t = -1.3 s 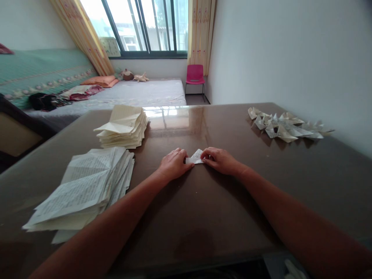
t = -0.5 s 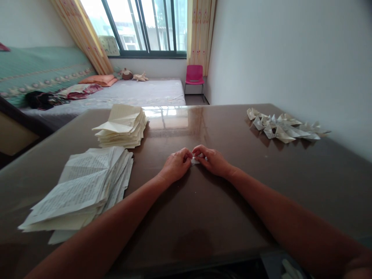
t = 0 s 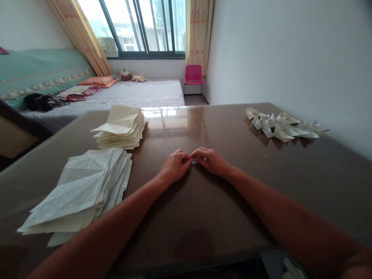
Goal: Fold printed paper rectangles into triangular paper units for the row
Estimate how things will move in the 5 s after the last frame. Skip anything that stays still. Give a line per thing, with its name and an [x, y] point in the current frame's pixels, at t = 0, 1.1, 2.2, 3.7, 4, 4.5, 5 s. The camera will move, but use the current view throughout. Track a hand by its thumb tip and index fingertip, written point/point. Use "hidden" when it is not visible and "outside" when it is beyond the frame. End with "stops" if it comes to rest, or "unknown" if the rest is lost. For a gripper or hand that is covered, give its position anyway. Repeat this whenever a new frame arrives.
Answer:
left hand: [191, 160]/[190, 164] [189, 160]/[187, 165] [197, 158]/[194, 144] [193, 157]/[196, 147] [196, 159]/[200, 150] [188, 160]/[193, 148] [189, 164]/[194, 161]
right hand: [195, 159]/[192, 159] [201, 159]/[198, 155] [197, 162]/[189, 152] [199, 159]/[197, 157] [197, 162]/[194, 153] [202, 158]/[202, 153] [207, 161]/[202, 158]

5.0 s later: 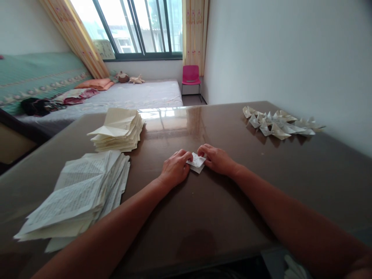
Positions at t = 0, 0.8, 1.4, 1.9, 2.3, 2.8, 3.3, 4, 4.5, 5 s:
left hand: [187, 164]/[192, 161] [195, 169]/[200, 167] [197, 172]/[201, 167] [190, 171]/[194, 167] [192, 167]/[191, 168] [196, 176]/[202, 169] [196, 177]/[202, 170] [197, 178]/[201, 169] [195, 175]/[199, 166] [192, 171]/[194, 167]
right hand: [205, 161]/[200, 158] [208, 163]/[200, 163] [199, 162]/[192, 156] [200, 165]/[194, 154] unknown

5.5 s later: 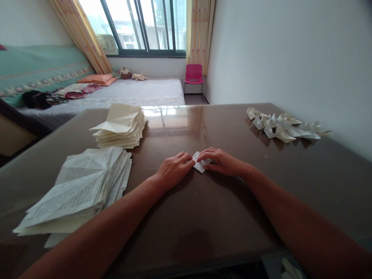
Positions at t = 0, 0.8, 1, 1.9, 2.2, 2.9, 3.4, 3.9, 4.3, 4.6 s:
small folded printed white paper: [201, 163] [198, 168] [198, 168] [197, 168] [196, 169] [199, 166] stops
left hand: [192, 166]/[194, 166] [192, 163]/[194, 162] [191, 163]/[193, 164] [192, 163]/[194, 164] [189, 165]/[194, 166] [192, 172]/[198, 167] [195, 169]/[197, 168] [194, 162]/[195, 161] [195, 159]/[195, 158] [196, 162]/[198, 160]
right hand: [205, 167]/[197, 162] [201, 177]/[194, 168] [200, 177]/[194, 168] [200, 172]/[198, 173] [197, 171]/[196, 171] [203, 175]/[199, 171] [208, 169]/[201, 168] [204, 159]/[202, 159] stops

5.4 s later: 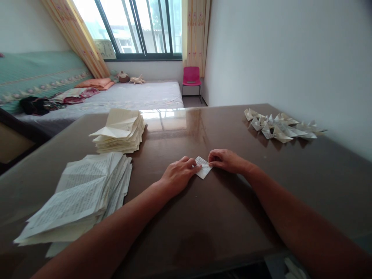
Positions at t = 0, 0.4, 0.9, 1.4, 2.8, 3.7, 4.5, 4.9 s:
small folded printed white paper: [203, 167] [201, 168] [201, 170] [198, 178] [199, 164] [198, 160] stops
left hand: [195, 172]/[202, 168] [193, 171]/[200, 171] [196, 166]/[199, 157] [193, 174]/[195, 168] [192, 167]/[194, 168] [192, 161]/[192, 158] [196, 172]/[202, 164] [194, 172]/[201, 164]
right hand: [210, 164]/[211, 163] [205, 165]/[208, 163] [205, 166]/[204, 164] [201, 169]/[200, 171] [208, 167]/[206, 166] [204, 160]/[209, 163] stops

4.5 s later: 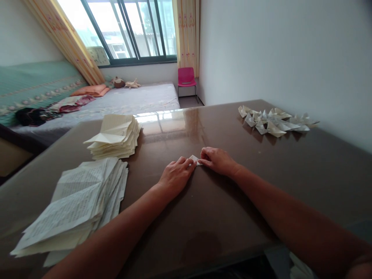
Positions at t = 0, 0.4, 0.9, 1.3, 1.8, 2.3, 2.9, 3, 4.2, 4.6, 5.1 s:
small folded printed white paper: [195, 160] [195, 161] [193, 159] [192, 160] [195, 160] [191, 158] [189, 157] [187, 157] [193, 161] stops
left hand: [191, 172]/[197, 164] [190, 172]/[196, 164] [189, 172]/[194, 164] [188, 170]/[193, 166] [185, 167]/[190, 155] [186, 167]/[188, 151] [188, 159]/[187, 149] [188, 159]/[186, 149] [186, 162]/[195, 153] [190, 166]/[200, 156] [191, 164]/[191, 150]
right hand: [199, 161]/[204, 160] [200, 162]/[205, 160] [198, 164]/[194, 162] [196, 166]/[195, 165] [194, 166]/[191, 150] [196, 160]/[194, 156] [193, 158]/[190, 154] [191, 162]/[189, 155] [191, 166]/[186, 155] [195, 163]/[188, 152] [196, 161]/[190, 157]

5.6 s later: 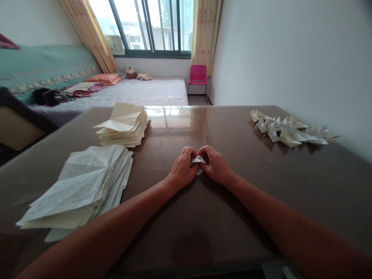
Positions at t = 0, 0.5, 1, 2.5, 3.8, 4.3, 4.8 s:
left hand: [197, 162]/[197, 158] [194, 165]/[197, 162] [193, 168]/[198, 168] [193, 176]/[199, 172] [197, 179]/[201, 175] [196, 180]/[200, 175] [198, 173]/[200, 159]
right hand: [202, 161]/[200, 157] [205, 165]/[202, 160] [208, 169]/[202, 167] [201, 164]/[196, 162] [201, 163]/[197, 163] [201, 163]/[201, 164] [201, 165]/[201, 163]

